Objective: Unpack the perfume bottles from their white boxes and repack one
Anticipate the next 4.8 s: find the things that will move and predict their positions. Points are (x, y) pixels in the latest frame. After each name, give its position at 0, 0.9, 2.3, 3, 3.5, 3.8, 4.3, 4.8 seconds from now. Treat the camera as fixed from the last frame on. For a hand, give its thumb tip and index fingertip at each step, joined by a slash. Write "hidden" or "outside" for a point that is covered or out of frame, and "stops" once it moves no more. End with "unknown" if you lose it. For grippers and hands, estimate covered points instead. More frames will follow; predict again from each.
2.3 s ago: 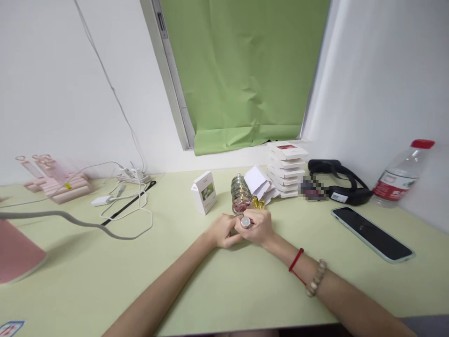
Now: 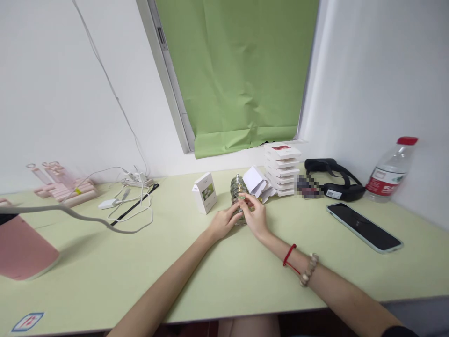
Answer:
left hand: (240, 213)/(243, 203) (240, 215)/(239, 207) (240, 216)/(236, 214) (240, 213)/(235, 208) (240, 216)/(238, 211) (240, 216)/(239, 211) (242, 219)/(236, 211) (242, 218)/(233, 207)
right hand: (242, 200)/(239, 195) (247, 192)/(243, 188) (263, 208)/(263, 207) (251, 204)/(260, 218) (246, 202)/(245, 202) (244, 203)/(241, 200) (257, 208)/(254, 207) (257, 216)/(256, 216)

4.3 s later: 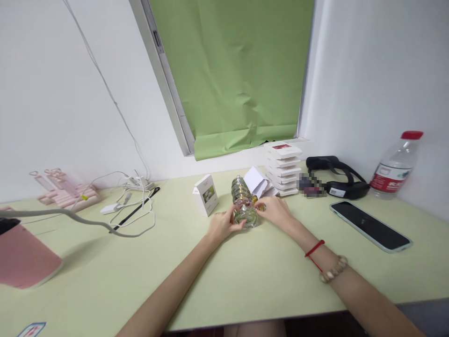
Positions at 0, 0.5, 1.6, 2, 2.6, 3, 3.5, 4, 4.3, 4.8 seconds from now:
left hand: (244, 220)/(238, 212) (244, 219)/(235, 208) (243, 217)/(232, 220) (244, 218)/(232, 214) (244, 217)/(233, 214) (244, 218)/(233, 214) (245, 219)/(233, 211) (245, 219)/(233, 210) (243, 218)/(234, 212) (244, 218)/(232, 228)
right hand: (259, 208)/(256, 208) (259, 217)/(259, 217) (247, 213)/(256, 207) (246, 213)/(250, 205) (247, 213)/(250, 204) (247, 213)/(250, 204) (247, 215)/(249, 198) (247, 216)/(249, 198) (254, 218)/(254, 204) (263, 213)/(265, 211)

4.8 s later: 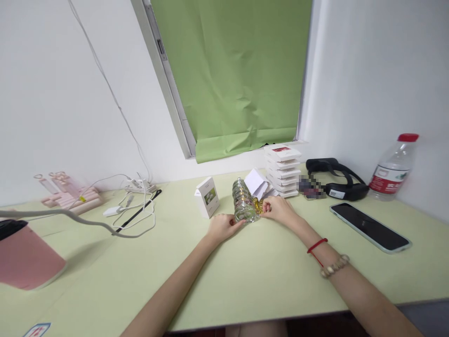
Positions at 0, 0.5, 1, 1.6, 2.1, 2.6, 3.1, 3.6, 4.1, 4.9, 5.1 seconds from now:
white perfume box with green picture: (208, 198) (208, 198) (208, 198) (208, 198) (208, 198) (208, 198) (210, 193) (229, 201) (228, 204) (205, 198) (209, 196)
white cardboard insert: hidden hidden hidden hidden hidden hidden hidden (243, 205) (241, 208) (255, 177) (264, 177)
left hand: (245, 220)/(233, 229) (245, 220)/(234, 228) (244, 217)/(233, 224) (244, 216)/(235, 216) (244, 216)/(235, 221) (237, 214)/(231, 216) (212, 205)/(204, 201) (218, 211)/(220, 203) (218, 215)/(216, 208) (205, 207)/(197, 202) (211, 206)/(204, 201)
right hand: (264, 215)/(266, 212) (259, 216)/(263, 215) (256, 219)/(258, 212) (251, 219)/(260, 216) (250, 221)/(260, 217) (249, 218)/(260, 217) (252, 208)/(256, 211) (248, 213)/(244, 210) (247, 218)/(241, 210) (274, 186)/(276, 187) (281, 182)/(285, 185)

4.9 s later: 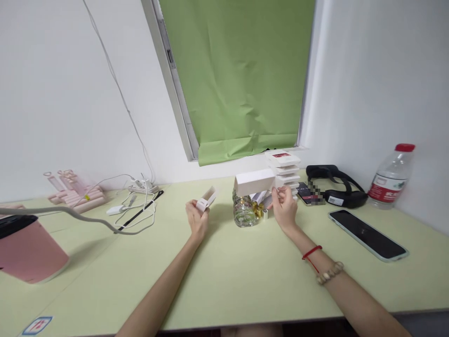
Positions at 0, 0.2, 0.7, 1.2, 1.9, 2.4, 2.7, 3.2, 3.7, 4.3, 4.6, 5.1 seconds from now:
white perfume box with green picture: (206, 200) (210, 198) (216, 197) stops
white cardboard insert: (255, 182) (264, 181) (270, 182) (262, 181) (267, 169) (274, 172) (266, 178) (267, 170) (262, 183) stops
left hand: (205, 209)/(198, 204) (211, 208)/(205, 203) (219, 208)/(211, 205) (219, 209)/(212, 207) (220, 207)/(208, 196) (218, 208)/(208, 197) (219, 209)/(208, 197) (219, 209)/(209, 197) (219, 209)/(208, 196) (216, 205)/(211, 206) stops
right hand: (273, 191)/(275, 192) (280, 187)/(284, 190) (279, 186)/(275, 189) (269, 189)/(270, 202) (274, 189)/(271, 193) (282, 186)/(275, 184) (277, 189)/(270, 186) (273, 191)/(270, 178) (270, 193)/(268, 181) (273, 195)/(273, 188) (266, 198)/(278, 184) (273, 193)/(269, 189)

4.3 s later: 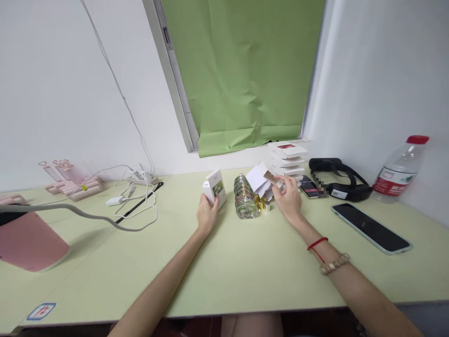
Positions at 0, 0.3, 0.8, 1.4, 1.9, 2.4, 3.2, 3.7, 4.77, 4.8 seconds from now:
white perfume box with green picture: (215, 189) (215, 189) (215, 189) (216, 189) (215, 189) (234, 198) (274, 133) (290, 123) (288, 143) (288, 143)
white cardboard insert: (262, 176) (263, 176) (261, 176) (257, 174) (254, 179) stops
left hand: (217, 197)/(212, 198) (217, 197)/(212, 198) (217, 197)/(212, 198) (218, 197)/(212, 198) (217, 197)/(212, 196) (224, 204)/(226, 196) (212, 201)/(209, 194) (221, 204)/(221, 197) (223, 204)/(225, 198) (223, 204)/(225, 198)
right hand: (276, 187)/(276, 180) (268, 190)/(281, 176) (276, 185)/(272, 181) (270, 189)/(264, 185) (263, 194)/(261, 189) (249, 208)/(243, 192) (289, 138)/(288, 139) (294, 136)/(298, 136) (292, 142)/(300, 137) (293, 142)/(301, 137)

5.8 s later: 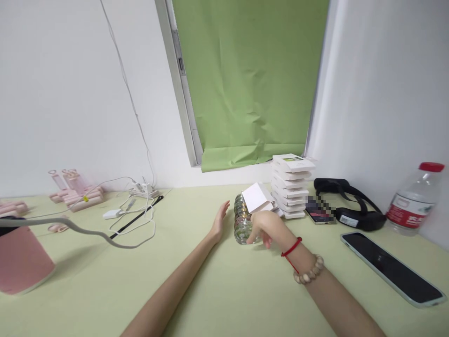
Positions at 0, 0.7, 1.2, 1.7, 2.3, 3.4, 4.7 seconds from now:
glass perfume bottle: (245, 236) (243, 234) (228, 239) (200, 237) (199, 230) (232, 226) (259, 259)
row of glass perfume bottles: (242, 213) (241, 213) (227, 214) (205, 213) stops
left hand: (223, 206)/(230, 200) (240, 192)/(244, 194) (224, 192)/(229, 198) (207, 193)/(213, 197) (179, 210)/(187, 208) (239, 228)/(240, 219) (258, 258)/(256, 251)
right hand: (249, 250)/(254, 239) (243, 245)/(254, 232) (223, 246)/(238, 216) (193, 241)/(214, 212) (196, 236)/(206, 218) (264, 237)/(259, 233) (256, 243)/(252, 238)

